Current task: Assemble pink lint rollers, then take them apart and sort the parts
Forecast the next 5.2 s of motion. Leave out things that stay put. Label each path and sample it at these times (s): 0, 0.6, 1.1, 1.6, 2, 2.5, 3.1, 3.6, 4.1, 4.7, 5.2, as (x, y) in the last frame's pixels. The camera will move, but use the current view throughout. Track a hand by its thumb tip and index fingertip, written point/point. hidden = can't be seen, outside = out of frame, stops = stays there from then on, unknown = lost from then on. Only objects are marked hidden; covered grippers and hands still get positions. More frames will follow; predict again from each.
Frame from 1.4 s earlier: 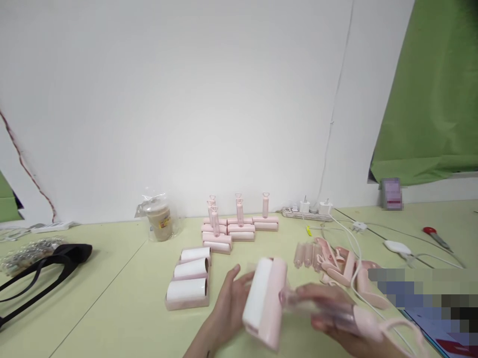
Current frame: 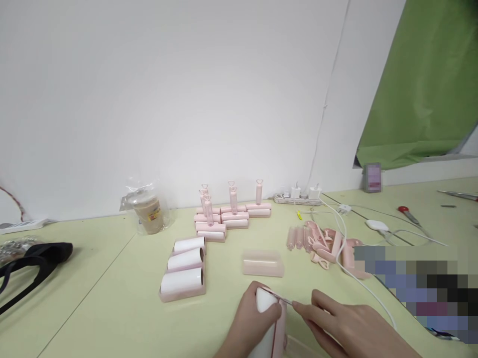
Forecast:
thin metal pry tool: (284, 300) (297, 295) (308, 293) (282, 269) (283, 268) (290, 267) (289, 268) (293, 262) (285, 207) (297, 216) (307, 222)
white lint roll: (264, 320) (274, 315) (260, 284) (252, 262) (250, 258) (260, 254) (258, 256) (253, 255) (271, 235) (265, 230) (271, 236)
pink roller frame: (280, 331) (290, 329) (292, 309) stops
clear roller handle tube: (297, 349) (312, 334) (334, 331) stops
left hand: (274, 307)/(272, 296) (287, 294)/(274, 286) (270, 271)/(258, 260) (257, 264)/(251, 250) (254, 261)/(249, 250) (264, 264)/(256, 247) (264, 260)/(256, 252) (260, 260)/(249, 250) (276, 238)/(270, 224) (275, 234)/(267, 219) (277, 246)/(272, 225)
right hand: (308, 317)/(295, 315) (306, 304)/(294, 299) (305, 290)/(297, 289) (281, 268)/(271, 268) (281, 267)/(273, 266) (288, 267)/(281, 266) (288, 268)/(279, 266) (292, 262)/(285, 260) (289, 207)/(288, 207) (270, 244)/(264, 225) (302, 216)/(293, 221)

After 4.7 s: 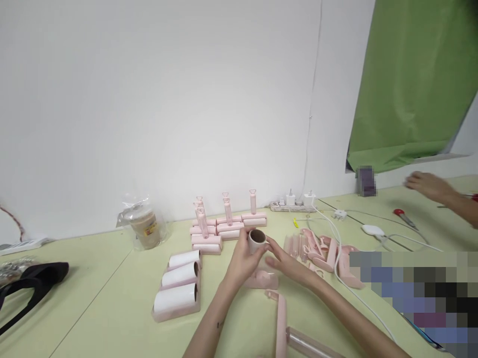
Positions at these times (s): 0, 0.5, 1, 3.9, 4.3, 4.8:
thin metal pry tool: (287, 226) (298, 232) (294, 245) hidden hidden (349, 220)
white lint roll: (256, 242) (261, 248) (256, 266) (171, 312) stops
translucent pink roller cover: (262, 280) (262, 280) (261, 277) (170, 327) stops
clear roller handle tube: (312, 346) (312, 346) (312, 346) (262, 327) (253, 296) (242, 296)
pink handle cap with loop: hidden outside hidden hidden (256, 278) (327, 240)
left hand: (266, 245)/(258, 231) (269, 258)/(264, 237) (270, 281)/(258, 248) (260, 281)/(275, 299) (258, 288)/(262, 301) unknown
right hand: (263, 256)/(258, 236) (292, 225)/(285, 231) (285, 230)/(282, 238) (263, 334)/(243, 296) (275, 275)/(267, 263) (335, 229)/(328, 255)

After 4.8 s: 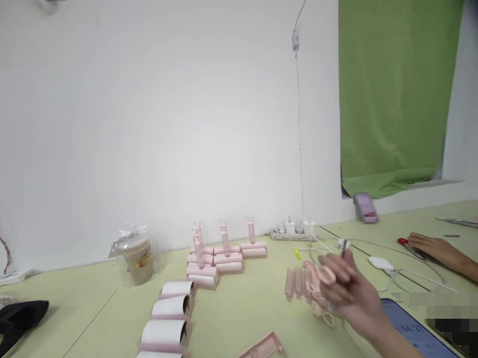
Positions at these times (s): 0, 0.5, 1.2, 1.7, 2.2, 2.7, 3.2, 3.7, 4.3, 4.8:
thin metal pry tool: (343, 254) (308, 284) (271, 317) (249, 300) (232, 286) (218, 276) (239, 304) (270, 335) (279, 329) (273, 326)
white lint roll: (161, 355) (161, 355) (161, 355) (161, 355) (161, 355) (161, 355) (161, 355) outside (151, 342) (146, 349)
pink roller frame: (263, 347) (263, 347) outside (293, 281) (318, 274) hidden hidden hidden hidden hidden
clear roller handle tube: (240, 347) (230, 346) (239, 282) (271, 292) (288, 302) (282, 282) stops
white lint roll: (202, 280) (202, 280) (202, 280) (202, 280) (202, 280) (198, 285) (228, 304) (251, 330) (256, 329) (262, 338)
translucent pink roller cover: (203, 285) (203, 285) (203, 285) (203, 285) (203, 285) (200, 289) (228, 309) (251, 337) (256, 338) (262, 346)
pink roller frame: (202, 271) (202, 271) (202, 271) (202, 271) (202, 271) (199, 274) (231, 292) (255, 316) (260, 314) (260, 324)
clear roller handle tube: (199, 255) (199, 255) (199, 255) (199, 255) (199, 255) (198, 256) (231, 273) (255, 295) (257, 289) (260, 311)
pink handle cap with loop: (197, 240) (197, 240) (197, 240) (197, 240) (197, 240) (196, 240) (230, 256) (254, 271) (255, 263) (259, 294)
white lint roll in pink cover: (164, 334) (164, 334) (164, 334) (164, 334) (164, 334) (164, 334) (164, 334) (161, 343) (168, 317) (166, 320)
white lint roll in pink cover: (171, 307) (171, 307) (171, 307) (171, 307) (171, 307) (171, 307) (171, 307) (168, 315) (175, 296) (175, 297)
white lint roll in pink cover: (177, 289) (177, 289) (177, 289) (177, 289) (177, 289) (177, 289) (177, 289) (175, 295) (181, 279) (181, 281)

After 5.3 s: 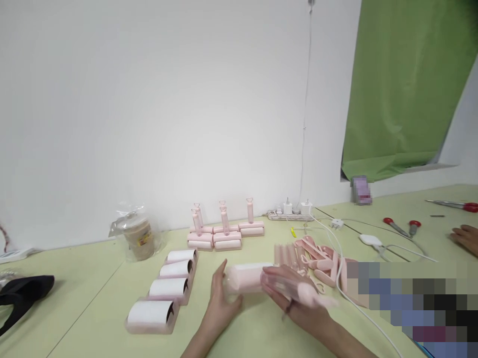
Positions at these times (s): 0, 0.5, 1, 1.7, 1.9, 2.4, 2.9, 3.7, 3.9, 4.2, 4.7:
thin metal pry tool: (282, 286) (276, 312) (255, 296) (247, 294) (251, 293) (251, 304) (267, 262) (262, 243) (261, 239) (260, 232) (301, 327)
white lint roll: (246, 277) (220, 321) (229, 328) (239, 333) (244, 337) (229, 326) (231, 277) (234, 243) (231, 239) (235, 237) (248, 288)
translucent pink roller cover: (236, 289) (244, 279) (244, 279) (244, 279) (244, 279) (244, 279) (244, 279) (244, 279) (244, 279) (244, 279) (252, 300)
pink roller frame: (258, 279) (232, 325) (240, 333) (252, 338) (267, 347) (274, 344) stops
clear roller handle tube: (285, 287) (265, 334) (267, 341) (264, 335) (269, 339) (287, 350) outside outside outside outside outside
pink handle cap with loop: (312, 296) (299, 345) hidden hidden hidden hidden outside outside outside outside hidden
left hand: (239, 292)/(225, 263) (231, 301)/(233, 297) (242, 311)/(239, 297) (251, 313)/(243, 308) (259, 318)/(248, 311) (241, 303)/(237, 300) (239, 274)/(232, 269) (240, 239)/(231, 231) (236, 235)/(224, 226) (243, 241)/(233, 224) (260, 313)/(255, 269)
right hand: (269, 288)/(264, 275) (287, 313)/(268, 287) (273, 304)/(258, 297) (281, 318)/(251, 293) (275, 317)/(253, 295) (268, 315)/(251, 302) (269, 264)/(262, 259) (238, 266)/(234, 243) (237, 264)/(235, 262) (260, 233)/(252, 236) (296, 344)/(302, 339)

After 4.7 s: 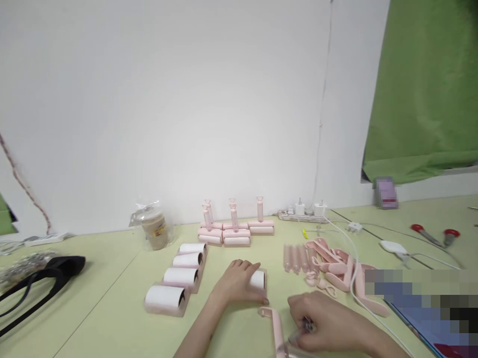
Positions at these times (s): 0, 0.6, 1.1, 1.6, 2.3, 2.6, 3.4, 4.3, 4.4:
thin metal pry tool: (307, 324) (290, 348) (279, 344) (281, 352) (330, 274) (285, 298) (273, 282) (327, 260) (303, 273)
white lint roll: (255, 281) (225, 251) (221, 249) stops
translucent pink roller cover: (258, 293) (227, 261) (221, 257) stops
pink roller frame: (277, 332) (272, 331) (253, 317) (254, 325) (179, 305) (250, 293) (259, 292) stops
clear roller handle tube: (302, 352) (290, 346) (269, 336) (273, 327) (325, 279) (278, 291) (249, 303) hidden hidden
pink handle cap with loop: hidden hidden hidden hidden (367, 314) (332, 304) (256, 281) (321, 261) hidden
left hand: (267, 307)/(262, 265) (240, 259)/(233, 242) (256, 310)/(251, 300) (269, 315)/(261, 302) (206, 293)/(207, 287) (250, 304)/(249, 298) (256, 295)/(257, 296) unknown
right hand: (301, 339)/(308, 335) outside/(294, 346) (266, 335)/(271, 330) (276, 337)/(269, 331) (308, 276)/(305, 288) (280, 306)/(267, 280) (281, 284)/(285, 303) (324, 252)/(325, 270) (307, 268)/(302, 277)

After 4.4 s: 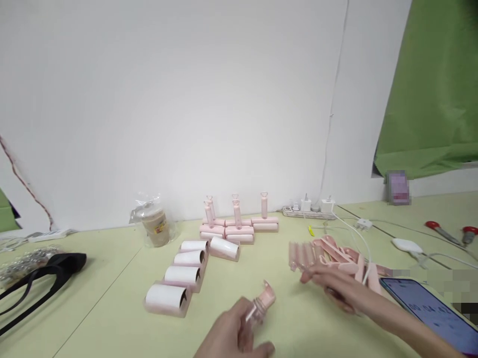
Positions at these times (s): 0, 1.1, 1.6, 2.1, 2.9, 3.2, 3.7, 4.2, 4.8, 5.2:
thin metal pry tool: (314, 275) (315, 234) hidden hidden (288, 287) (271, 274) (290, 270) (299, 292) (262, 294) (263, 295)
pink roller frame: (266, 296) (298, 236) (338, 241) hidden hidden hidden hidden hidden hidden hidden
white lint roll: (240, 238) (240, 238) (240, 238) (238, 239) (266, 308) (266, 308) (254, 271) (242, 339) (248, 343) (253, 343)
translucent pink roller cover: (241, 242) (241, 242) (241, 242) (239, 242) (267, 310) (266, 311) (256, 289) (254, 280) stops
pink roller frame with clear handle: (239, 229) (239, 229) (239, 229) (238, 230) (266, 293) (263, 292) (267, 268) (259, 347) (263, 348) (270, 349)
right hand: (318, 270)/(312, 280) (310, 241)/(307, 234) (346, 241)/(351, 250) (253, 235)/(252, 227) (290, 306)/(286, 282) (258, 283)/(260, 271) (278, 276)/(272, 270) (315, 315)/(296, 299) (311, 333)/(271, 301) (299, 327)/(270, 298)

